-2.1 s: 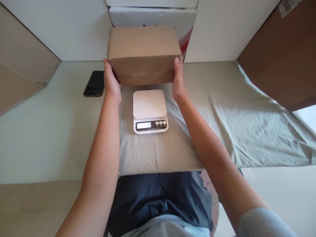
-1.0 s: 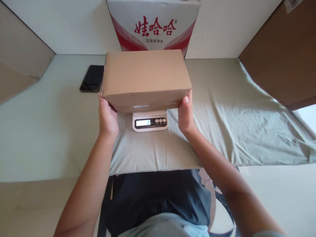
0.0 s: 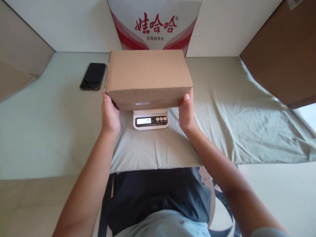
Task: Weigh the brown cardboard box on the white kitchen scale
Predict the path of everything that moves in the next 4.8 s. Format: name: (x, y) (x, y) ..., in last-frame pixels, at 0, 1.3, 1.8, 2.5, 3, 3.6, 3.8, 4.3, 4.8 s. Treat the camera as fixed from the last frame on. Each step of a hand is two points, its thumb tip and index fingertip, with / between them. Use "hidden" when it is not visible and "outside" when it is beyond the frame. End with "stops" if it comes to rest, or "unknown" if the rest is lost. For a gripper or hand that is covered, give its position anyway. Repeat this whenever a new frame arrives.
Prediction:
left hand: (101, 93)/(121, 86) (69, 89)/(100, 76) (83, 86)/(112, 76) (81, 84)/(110, 75) (77, 82)/(109, 73) (78, 89)/(115, 82) (79, 90)/(116, 86) (92, 85)/(118, 85) (88, 83)/(116, 83)
right hand: (186, 95)/(185, 72) (194, 87)/(188, 74) (193, 86)/(186, 73) (193, 86)/(184, 74) (192, 86)/(184, 74) (197, 85)/(186, 71) (196, 86)/(184, 70) (194, 87)/(184, 70) (193, 87)/(182, 72)

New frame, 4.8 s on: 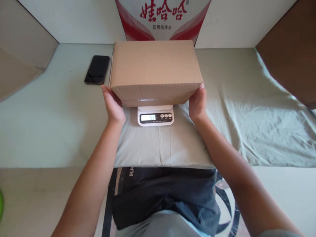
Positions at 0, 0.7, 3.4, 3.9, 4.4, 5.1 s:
brown cardboard box: (156, 73) (156, 74) (155, 55) (155, 55) (151, 34) (159, 74)
left hand: (92, 77)/(120, 78) (104, 80)/(123, 75) (105, 51)/(126, 48) (108, 46)/(135, 54) (62, 22)/(120, 36) (93, 80)/(127, 72)
right hand: (201, 84)/(190, 67) (205, 85)/(187, 66) (189, 53)/(179, 47) unknown

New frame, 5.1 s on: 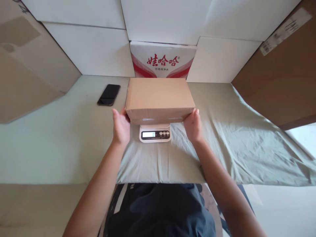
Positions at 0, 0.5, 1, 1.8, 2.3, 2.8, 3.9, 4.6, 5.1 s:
left hand: (112, 105)/(136, 98) (110, 103)/(136, 97) (109, 102)/(135, 99) (90, 106)/(123, 98) (94, 108)/(122, 96) (100, 108)/(125, 97) (102, 107)/(126, 97) (104, 108)/(129, 96) (110, 108)/(131, 98)
right hand: (200, 107)/(181, 93) (194, 108)/(180, 96) (190, 110)/(181, 96) (196, 111)/(195, 93) (196, 111)/(194, 94) (195, 112)/(192, 95) (193, 113)/(189, 96) (192, 113)/(187, 97) (191, 113)/(185, 96)

